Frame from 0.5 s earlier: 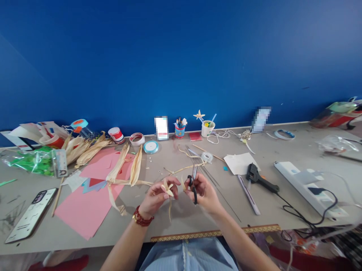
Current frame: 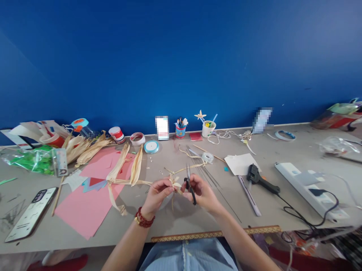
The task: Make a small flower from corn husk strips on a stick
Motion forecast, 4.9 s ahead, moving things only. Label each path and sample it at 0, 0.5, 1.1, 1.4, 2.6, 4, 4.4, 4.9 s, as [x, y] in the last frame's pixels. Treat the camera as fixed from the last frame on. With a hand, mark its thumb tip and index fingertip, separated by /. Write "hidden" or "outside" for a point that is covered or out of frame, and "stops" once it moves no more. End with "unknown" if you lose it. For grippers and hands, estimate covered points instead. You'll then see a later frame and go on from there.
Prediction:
black-handled scissors: [189, 184] [186, 218] [182, 202] [181, 201] [183, 201] [190, 189] [191, 195] [191, 195]
corn husk flower: [174, 184] [160, 176] [164, 177] [163, 176] [165, 174] [170, 176] [175, 182] [177, 178]
left hand: [172, 188]/[171, 189] [161, 180]/[160, 179] [165, 183]/[163, 182] [165, 183]/[162, 182] [166, 179]/[165, 179] [169, 181]/[169, 181] [174, 187]/[173, 189] [177, 186]/[177, 189]
right hand: [183, 194]/[189, 187] [190, 229]/[191, 225] [183, 208]/[183, 209] [184, 207]/[185, 210] [184, 207]/[189, 210] [195, 194]/[195, 193] [185, 192]/[183, 189] [196, 190]/[188, 191]

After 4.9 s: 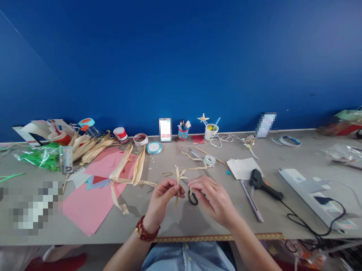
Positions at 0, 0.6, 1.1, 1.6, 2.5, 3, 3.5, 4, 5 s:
corn husk flower: [179, 178] [183, 180] [187, 181] [187, 181] [186, 179] [187, 180] [183, 179] [186, 183] [190, 184]
left hand: [179, 187]/[179, 189] [180, 188]/[180, 188] [182, 190]/[182, 189] [183, 189]/[182, 190] [181, 189]/[181, 185] [182, 190]/[182, 187] [179, 186]/[178, 188] [182, 190]/[181, 191] [185, 194]/[185, 195]
right hand: [197, 191]/[190, 192] [196, 191]/[188, 189] [194, 186]/[188, 188] [193, 187]/[191, 189] [195, 189]/[189, 191] [194, 186]/[189, 189] [193, 191]/[190, 188] [188, 190]/[187, 193] [189, 190]/[191, 196]

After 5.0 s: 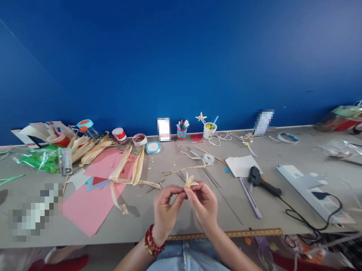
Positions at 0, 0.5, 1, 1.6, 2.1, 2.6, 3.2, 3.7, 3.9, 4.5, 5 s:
corn husk flower: [189, 183] [183, 185] [185, 188] [186, 189] [184, 189] [183, 189] [180, 182] [158, 176] [152, 177] [181, 193] [185, 192]
left hand: [183, 193]/[184, 193] [181, 190]/[179, 191] [182, 192]/[180, 192] [183, 194]/[182, 193] [182, 193]/[181, 193] [181, 192]/[181, 192] [177, 189]/[174, 189] [157, 183]/[156, 184] [150, 183]/[150, 186] [175, 198]/[175, 199] [178, 196]/[181, 197]
right hand: [188, 188]/[189, 194] [183, 193]/[187, 193] [184, 192]/[186, 199] [186, 194]/[184, 198] [184, 194]/[183, 197] [183, 195]/[181, 196] [182, 193]/[182, 194] [194, 175]/[193, 176] [197, 171]/[195, 174] [178, 197]/[181, 201] [182, 194]/[182, 198]

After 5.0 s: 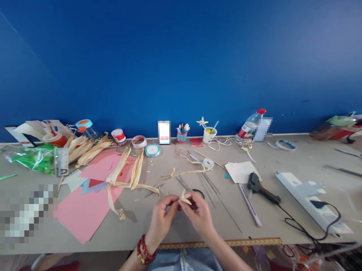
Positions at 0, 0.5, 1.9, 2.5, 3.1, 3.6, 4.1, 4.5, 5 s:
black-handled scissors: [190, 190] [190, 190] [190, 190] [192, 196] [200, 210] [190, 208] [189, 209] [187, 207] [186, 207]
corn husk flower: [184, 198] [169, 185] [179, 198] [162, 195] [164, 195] [180, 205] [181, 207] [183, 209] [184, 210]
long corn husk strip: [190, 160] [190, 159] [178, 174] [179, 180] [174, 170] [180, 176] [182, 180] stops
left hand: [178, 201]/[181, 202] [168, 190]/[171, 191] [172, 197]/[177, 197] [163, 197]/[166, 196] [161, 195]/[166, 193] [170, 201]/[176, 199] [174, 207]/[180, 205] stops
right hand: [182, 200]/[182, 204] [196, 162]/[192, 162] [180, 164]/[181, 175] [194, 199]/[196, 195] [202, 219]/[202, 216] [191, 216]/[189, 217] [191, 218]/[189, 219] [191, 218]/[187, 221] [189, 215]/[184, 220]

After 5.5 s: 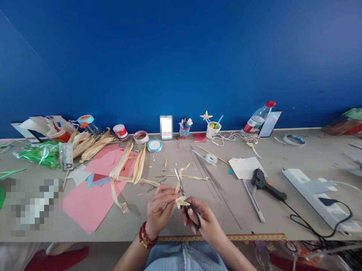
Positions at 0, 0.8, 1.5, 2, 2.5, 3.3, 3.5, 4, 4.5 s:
black-handled scissors: [186, 202] [185, 195] [191, 186] [189, 186] [196, 179] [192, 182] [190, 183] [184, 207] [183, 210]
corn husk flower: [182, 202] [174, 190] [173, 197] [174, 191] [176, 189] [168, 190] [177, 194] [171, 202] [178, 206]
long corn husk strip: [180, 179] [175, 183] [170, 182] [172, 183] [174, 181] [167, 183] [174, 188] [173, 187] [176, 188]
left hand: [174, 200]/[179, 197] [170, 193]/[172, 195] [171, 194]/[172, 197] [172, 196]/[172, 196] [173, 193]/[174, 193] [169, 196]/[169, 197] [172, 197]/[173, 199] [165, 199]/[172, 198] [169, 202]/[177, 199]
right hand: [188, 207]/[185, 214] [184, 196]/[188, 206] [181, 193]/[187, 186] [187, 193]/[190, 188] [186, 188]/[193, 182] [181, 192]/[190, 184] [179, 193]/[187, 184] [183, 219]/[184, 216] [182, 223]/[182, 219]

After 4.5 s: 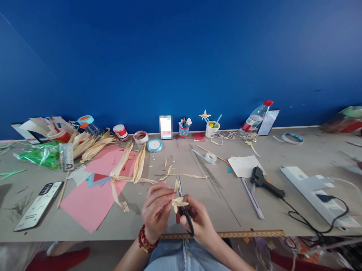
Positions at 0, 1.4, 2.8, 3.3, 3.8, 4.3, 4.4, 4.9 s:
black-handled scissors: [183, 207] [190, 189] [192, 201] [192, 201] [192, 201] [192, 201] [192, 201] [191, 198]
corn husk flower: [178, 203] hidden [177, 182] [179, 185] [173, 182] [173, 182] [173, 181] [170, 180]
long corn husk strip: [176, 186] hidden [186, 180] [188, 179] [179, 179] hidden hidden hidden
right hand: [182, 219]/[182, 216] [193, 195]/[197, 194] [187, 186]/[189, 188] [188, 184]/[190, 187] [181, 192]/[182, 195] [186, 195]/[185, 201] [187, 194]/[186, 201] [189, 199]/[192, 197]

